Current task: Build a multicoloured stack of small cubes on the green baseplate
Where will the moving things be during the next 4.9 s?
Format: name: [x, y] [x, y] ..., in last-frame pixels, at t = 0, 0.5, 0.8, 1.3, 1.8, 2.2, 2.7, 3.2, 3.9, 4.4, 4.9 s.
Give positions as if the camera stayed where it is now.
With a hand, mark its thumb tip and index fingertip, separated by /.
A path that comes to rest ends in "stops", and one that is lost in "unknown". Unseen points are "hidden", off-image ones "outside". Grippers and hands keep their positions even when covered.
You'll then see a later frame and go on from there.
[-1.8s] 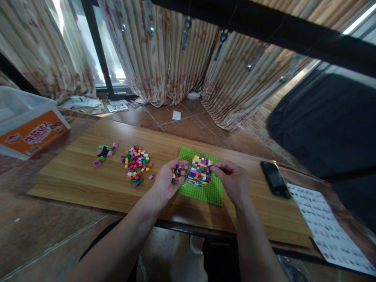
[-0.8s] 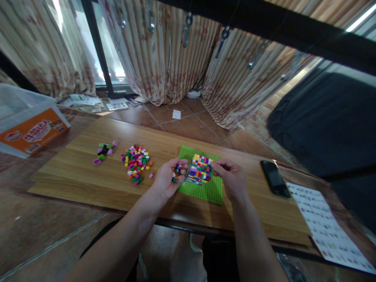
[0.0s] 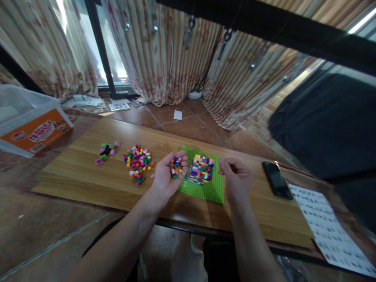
small green cube: hidden hidden hidden hidden [197, 167] [206, 164] [209, 162] [212, 162] [209, 164] [208, 164] hidden
right hand: [220, 160]/[220, 165] [175, 180]/[176, 180] [177, 180]/[175, 179] [177, 179]/[174, 181] [199, 169]/[197, 167] [208, 167]/[208, 163] [212, 166]/[209, 163] [216, 164]/[212, 162] [212, 166]/[208, 164] [209, 163]/[209, 164] [209, 163]/[211, 159]

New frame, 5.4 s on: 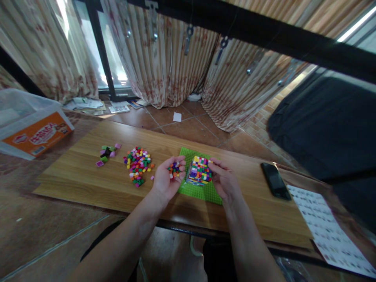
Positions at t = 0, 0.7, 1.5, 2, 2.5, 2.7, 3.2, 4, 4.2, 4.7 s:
small pink cube: hidden hidden hidden [182, 169] [196, 165] [204, 161] [203, 161] [208, 160] stops
right hand: [208, 164]/[211, 161] [194, 171]/[192, 170] [175, 176]/[172, 176] [185, 173]/[181, 169] [199, 166]/[200, 166] [206, 163]/[206, 160] [206, 163]/[202, 162] [212, 163]/[209, 162] stops

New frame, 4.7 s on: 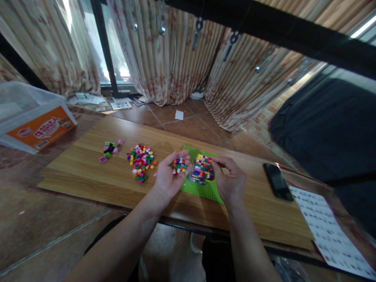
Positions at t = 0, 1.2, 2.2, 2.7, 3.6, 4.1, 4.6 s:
right hand: [215, 162]/[212, 162] [217, 162]/[214, 161] [213, 164]/[207, 161] [216, 163]/[213, 160] [209, 159]/[208, 155] [208, 160]/[209, 154] [211, 160]/[213, 155]

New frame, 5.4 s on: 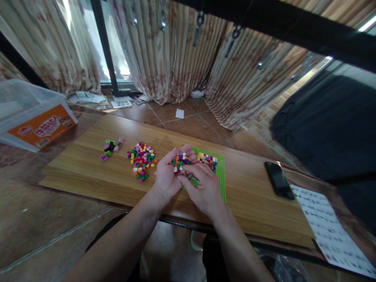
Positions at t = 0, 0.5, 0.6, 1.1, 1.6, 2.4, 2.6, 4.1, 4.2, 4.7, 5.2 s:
handful of small multicoloured cubes: [181, 162] [184, 161] [184, 161] [181, 164] [186, 170] [180, 167] stops
small white cube: [176, 169] [179, 168] [180, 167] [183, 166] [199, 159] [214, 156] [217, 157] [208, 159] [206, 160] [206, 159] hidden
left hand: [177, 150]/[189, 148] [184, 153]/[194, 152] [184, 154]/[193, 152] [182, 154]/[192, 153] [196, 158]/[196, 166] [190, 158]/[190, 161] stops
right hand: [181, 177]/[180, 173] [182, 172]/[177, 169] [183, 171]/[177, 168] [187, 169]/[182, 168] [203, 162]/[199, 161] [215, 159]/[213, 157] [218, 158]/[216, 156] [211, 161]/[208, 161] [208, 160]/[208, 161] [209, 159]/[208, 161] [210, 159]/[210, 158]

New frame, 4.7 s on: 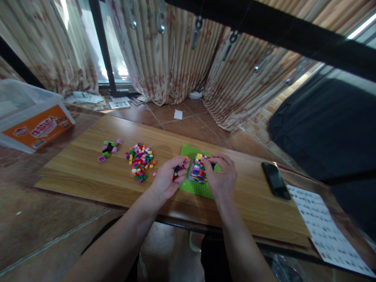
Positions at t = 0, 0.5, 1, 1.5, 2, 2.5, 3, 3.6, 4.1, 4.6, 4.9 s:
handful of small multicoloured cubes: [178, 170] [178, 170] [177, 170] [182, 172] stops
small orange cube: [187, 158] [187, 158] [186, 159] [192, 160] [194, 163] [196, 162] [203, 161] [207, 159] [203, 159] hidden hidden
left hand: [186, 160]/[188, 162] [186, 160]/[188, 163] [186, 160]/[187, 163] [194, 163]/[191, 166] [196, 165]/[193, 168] [196, 164]/[195, 168] stops
right hand: [207, 160]/[206, 162] [208, 160]/[208, 159] [207, 160]/[207, 159] [199, 164]/[197, 158] [198, 165]/[196, 162] [200, 165]/[197, 162] [208, 163]/[205, 161] [210, 160]/[208, 159] [205, 158]/[205, 156] stops

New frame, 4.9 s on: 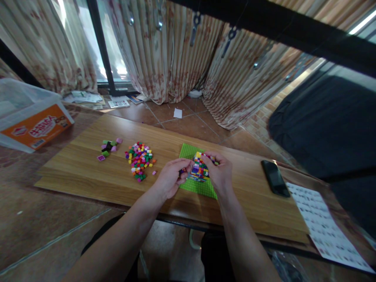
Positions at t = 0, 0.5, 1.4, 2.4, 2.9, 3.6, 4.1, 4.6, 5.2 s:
handful of small multicoloured cubes: [182, 172] [183, 172] [181, 171] [182, 171] [175, 163] [178, 162] [176, 165] stops
small red cube: hidden hidden hidden hidden hidden hidden [193, 163] [201, 157] [202, 156]
left hand: [192, 163]/[193, 166] [194, 165]/[193, 167] [189, 163]/[191, 165] [190, 163]/[192, 166] [175, 152]/[182, 150] [176, 152]/[187, 149] [177, 153]/[184, 153] [181, 155]/[186, 155] [180, 155]/[185, 156]
right hand: [203, 156]/[203, 155] [203, 156]/[202, 155] [205, 158]/[204, 154] [204, 157]/[203, 153] [214, 158]/[210, 156] [176, 173]/[177, 175] [194, 166]/[192, 165] [203, 161]/[201, 158] [204, 160]/[201, 157]

